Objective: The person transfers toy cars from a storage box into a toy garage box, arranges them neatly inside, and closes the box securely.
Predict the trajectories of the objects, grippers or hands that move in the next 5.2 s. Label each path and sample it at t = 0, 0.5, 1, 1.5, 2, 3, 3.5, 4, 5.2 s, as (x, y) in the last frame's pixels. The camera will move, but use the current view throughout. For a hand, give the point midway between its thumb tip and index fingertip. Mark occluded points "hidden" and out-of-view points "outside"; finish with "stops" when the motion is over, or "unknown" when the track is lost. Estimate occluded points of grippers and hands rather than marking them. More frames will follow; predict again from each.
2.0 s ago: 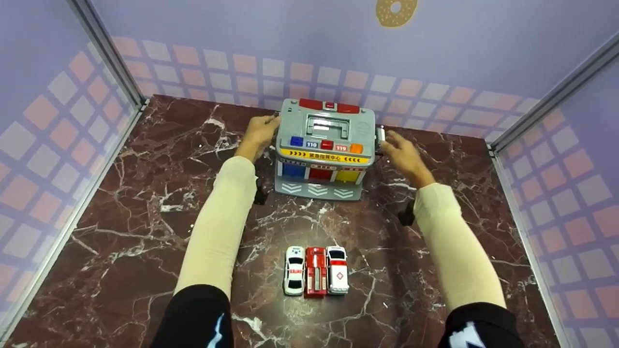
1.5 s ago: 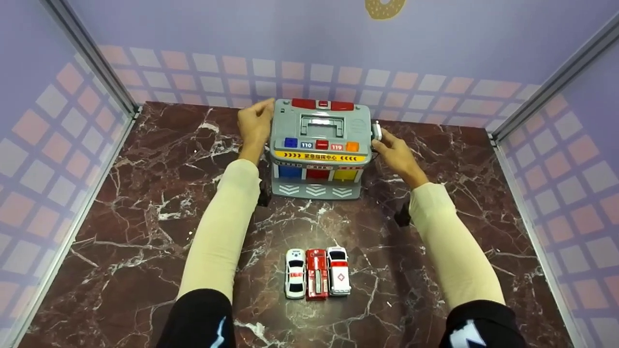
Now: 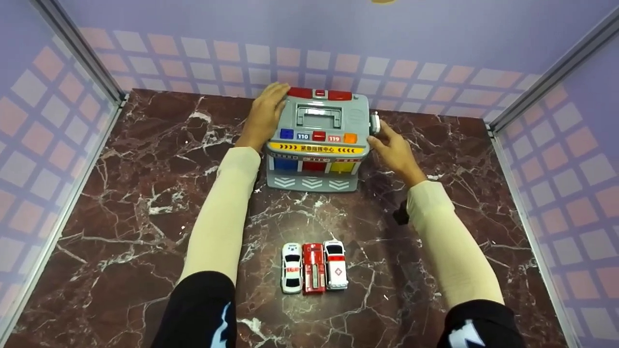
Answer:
right hand: (370, 124) (368, 126) (370, 127) (371, 128) (372, 131) (349, 144) (349, 144) (349, 144) (353, 167)

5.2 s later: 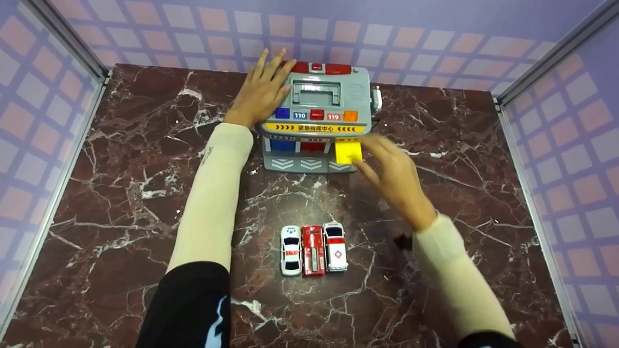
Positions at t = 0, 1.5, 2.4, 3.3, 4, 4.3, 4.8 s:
white toy ambulance: (335, 246) (336, 245) (349, 236) (350, 210) (352, 194) (349, 188) (347, 183)
right hand: (353, 148) (337, 244) (352, 245) (352, 222) (353, 205) (350, 199) (347, 193)

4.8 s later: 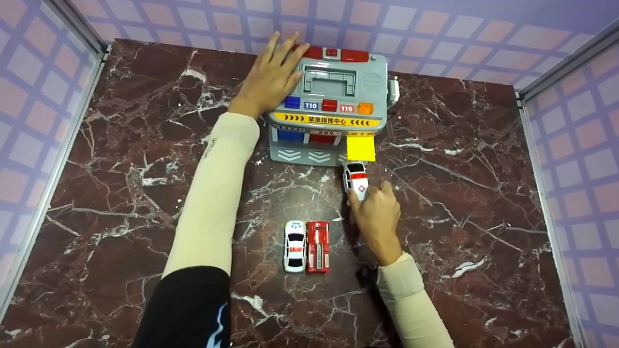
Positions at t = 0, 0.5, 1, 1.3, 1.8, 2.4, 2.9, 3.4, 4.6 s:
white toy ambulance: (357, 180) (358, 176) (357, 173) (356, 172) (355, 171) (355, 170) (355, 169) (355, 167) (357, 163)
right hand: (356, 190) (356, 184) (354, 180) (353, 179) (352, 176) (352, 174) (352, 172) (351, 169) (351, 162)

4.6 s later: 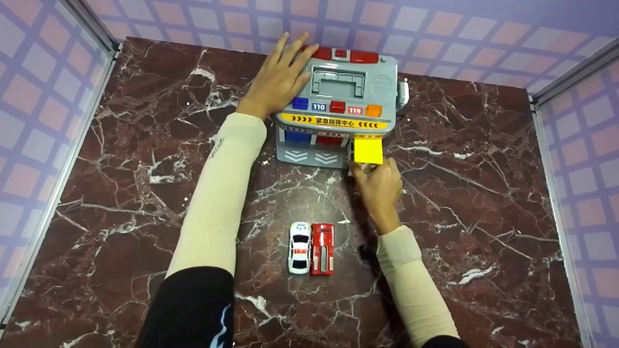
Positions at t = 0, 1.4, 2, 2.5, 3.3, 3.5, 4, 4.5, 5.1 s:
white toy ambulance: (364, 165) (363, 165) (352, 150) (353, 149) (352, 147) (352, 146) hidden hidden hidden
right hand: (358, 164) (369, 157) (378, 146) (380, 142) (381, 138) (381, 137) (382, 135) (389, 134) (370, 125)

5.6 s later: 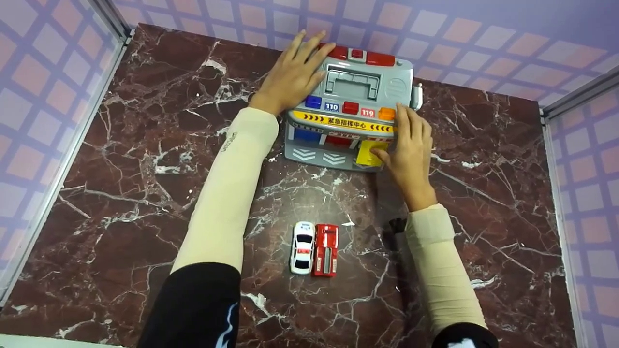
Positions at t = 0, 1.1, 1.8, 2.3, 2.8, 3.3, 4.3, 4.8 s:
right hand: (381, 124) (377, 119) (378, 118) (378, 118) (377, 117) (376, 115) (348, 117) (340, 119)

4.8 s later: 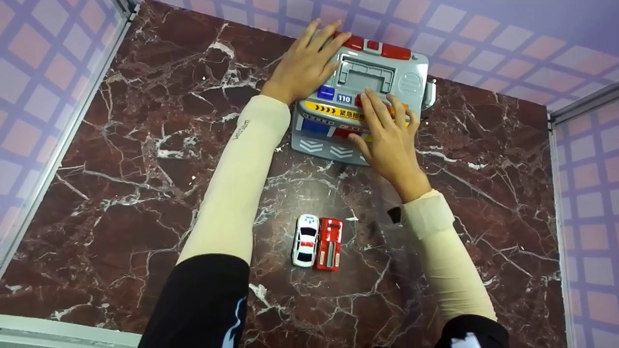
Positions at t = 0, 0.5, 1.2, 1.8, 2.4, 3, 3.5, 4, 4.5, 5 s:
red toy fire truck: (329, 244) (329, 244) (329, 244) (329, 244) (329, 244) (329, 240) (331, 240) (344, 226) (346, 216) (350, 197)
red toy garage door: (341, 133) (346, 145) (353, 143) stops
right hand: (352, 112) (353, 110) (356, 112) (341, 226) (328, 239) (325, 255) (330, 260) (344, 247) (348, 234) (351, 206)

